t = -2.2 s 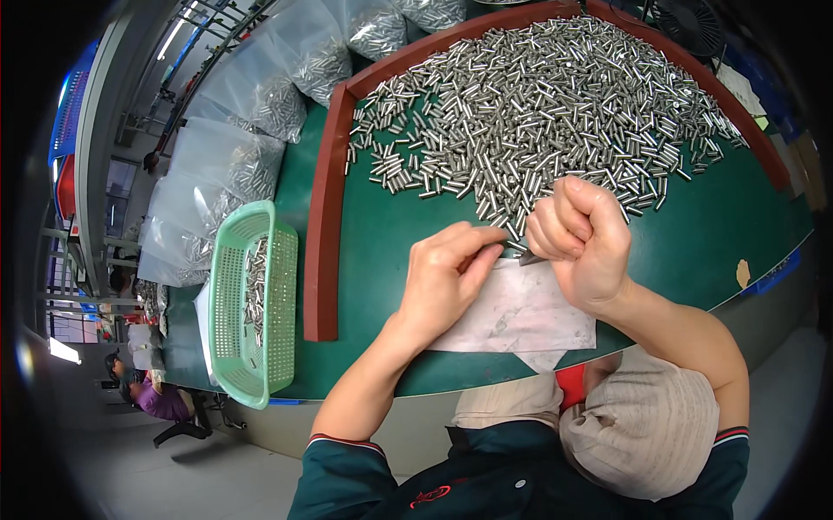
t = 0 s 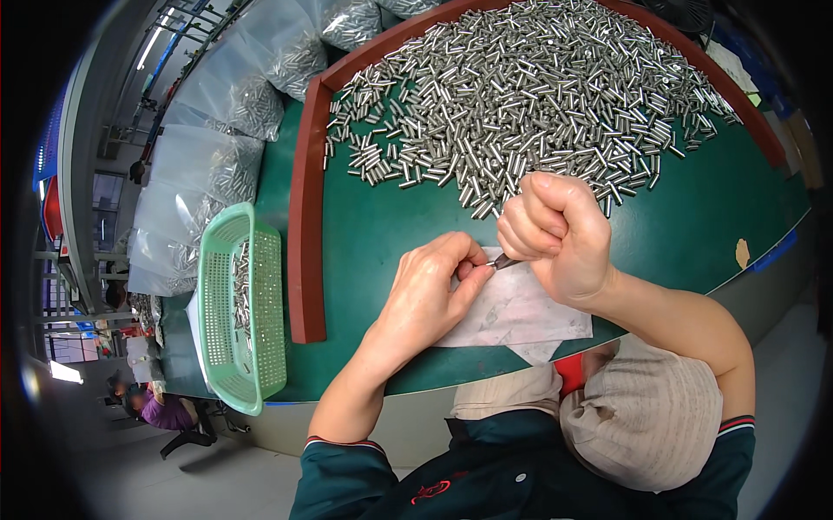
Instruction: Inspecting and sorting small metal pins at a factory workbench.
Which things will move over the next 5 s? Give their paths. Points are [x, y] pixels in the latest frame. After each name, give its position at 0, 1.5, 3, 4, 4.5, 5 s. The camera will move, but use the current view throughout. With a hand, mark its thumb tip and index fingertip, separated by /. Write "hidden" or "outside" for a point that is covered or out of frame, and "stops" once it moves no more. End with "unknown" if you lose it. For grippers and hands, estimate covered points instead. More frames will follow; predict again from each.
small handful of silver metal pins: hidden [463, 238] [490, 262] [461, 236] [412, 234] [475, 236]

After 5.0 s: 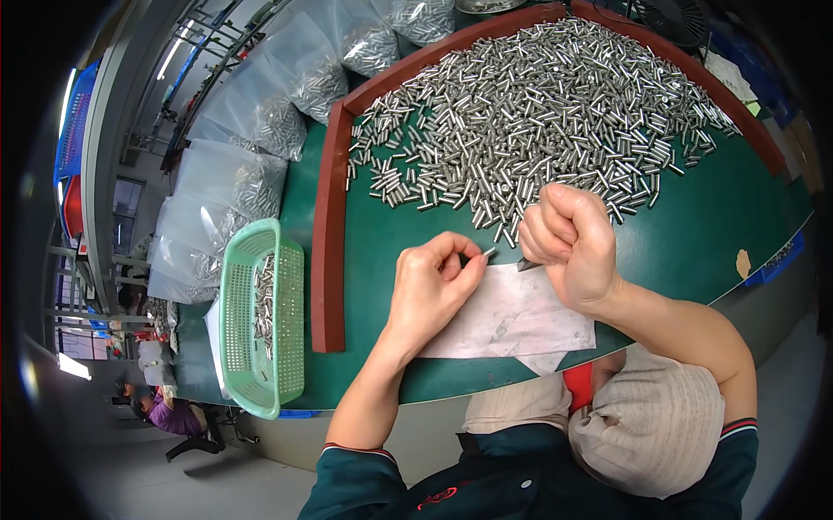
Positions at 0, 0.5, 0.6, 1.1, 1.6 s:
small dark metal deburring blade: [526, 265] [516, 273] [514, 274] [512, 276] hidden
small handful of silver metal pins: [485, 255] [497, 278] [497, 278] [496, 278] hidden
left hand: [473, 262]/[467, 259] [484, 285]/[476, 282] stops
right hand: [549, 186]/[573, 238] [537, 195]/[564, 249] [536, 196]/[562, 248] [530, 204]/[557, 255] [505, 231]/[523, 268]

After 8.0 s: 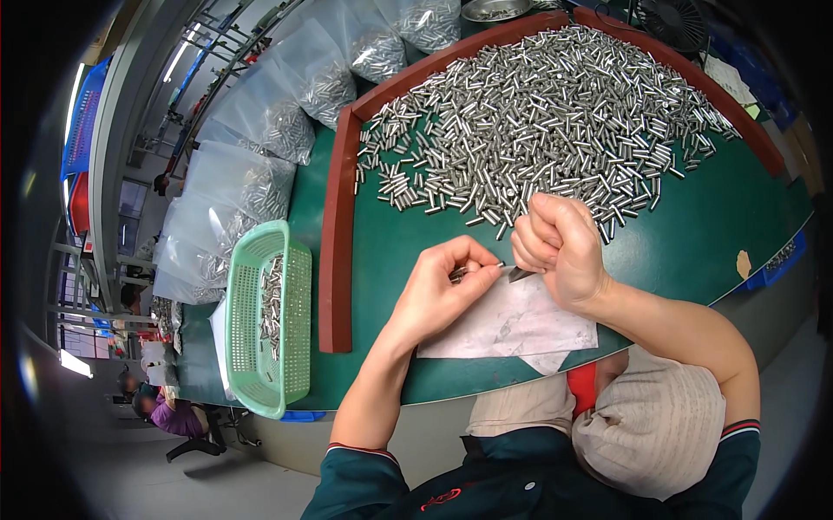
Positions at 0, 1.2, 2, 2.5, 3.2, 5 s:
small handful of silver metal pins: [462, 272] [497, 284] [452, 275] [431, 260] [450, 227] [497, 288]
left hand: [491, 271]/[486, 270] [493, 289]/[486, 287] [486, 267]/[480, 269] [420, 215]/[443, 244] [438, 221]/[450, 225] [493, 290]/[479, 289]
right hand: [535, 195]/[561, 243] [540, 204]/[565, 251] [525, 224]/[548, 266] [531, 212]/[557, 255] stops

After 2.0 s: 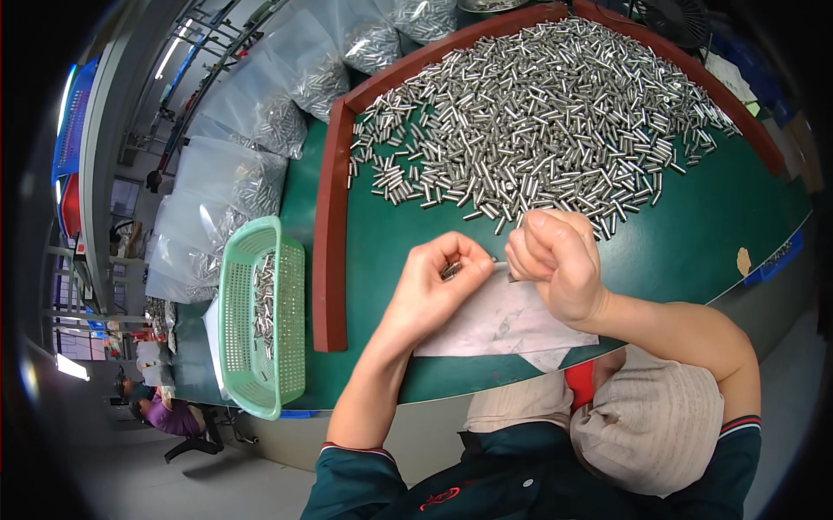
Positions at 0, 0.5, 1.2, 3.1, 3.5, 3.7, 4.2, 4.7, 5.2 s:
small handful of silver metal pins: [452, 270] [430, 256] [450, 221] [498, 284] [498, 284] [500, 283] [473, 266] [441, 247] hidden
left hand: [487, 262]/[480, 264] [419, 209]/[443, 238] [438, 215]/[450, 219] [493, 286]/[479, 285] [494, 286]/[480, 286] [492, 287]/[480, 285] [496, 285]/[483, 276] [435, 229]/[448, 240] [422, 210]/[417, 215]
right hand: [530, 220]/[552, 262] [535, 207]/[562, 251] [537, 197]/[563, 248] [540, 203]/[563, 254] [540, 205]/[563, 257] [534, 216]/[557, 263] [515, 237]/[527, 277] [532, 211]/[558, 256] [533, 206]/[560, 253]

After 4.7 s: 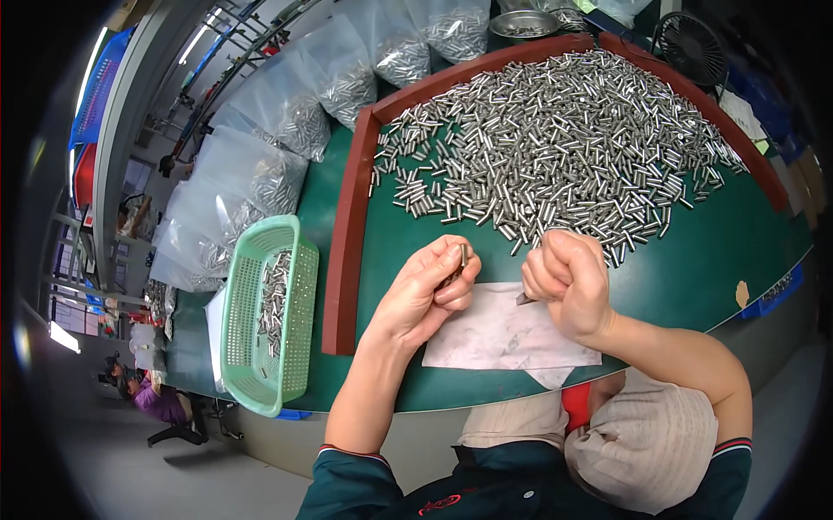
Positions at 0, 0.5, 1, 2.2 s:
small handful of silver metal pins: [459, 263] hidden hidden [513, 298]
left hand: [455, 245]/[466, 257] [441, 226]/[435, 231] [441, 235]/[435, 228] [506, 302]/[494, 300]

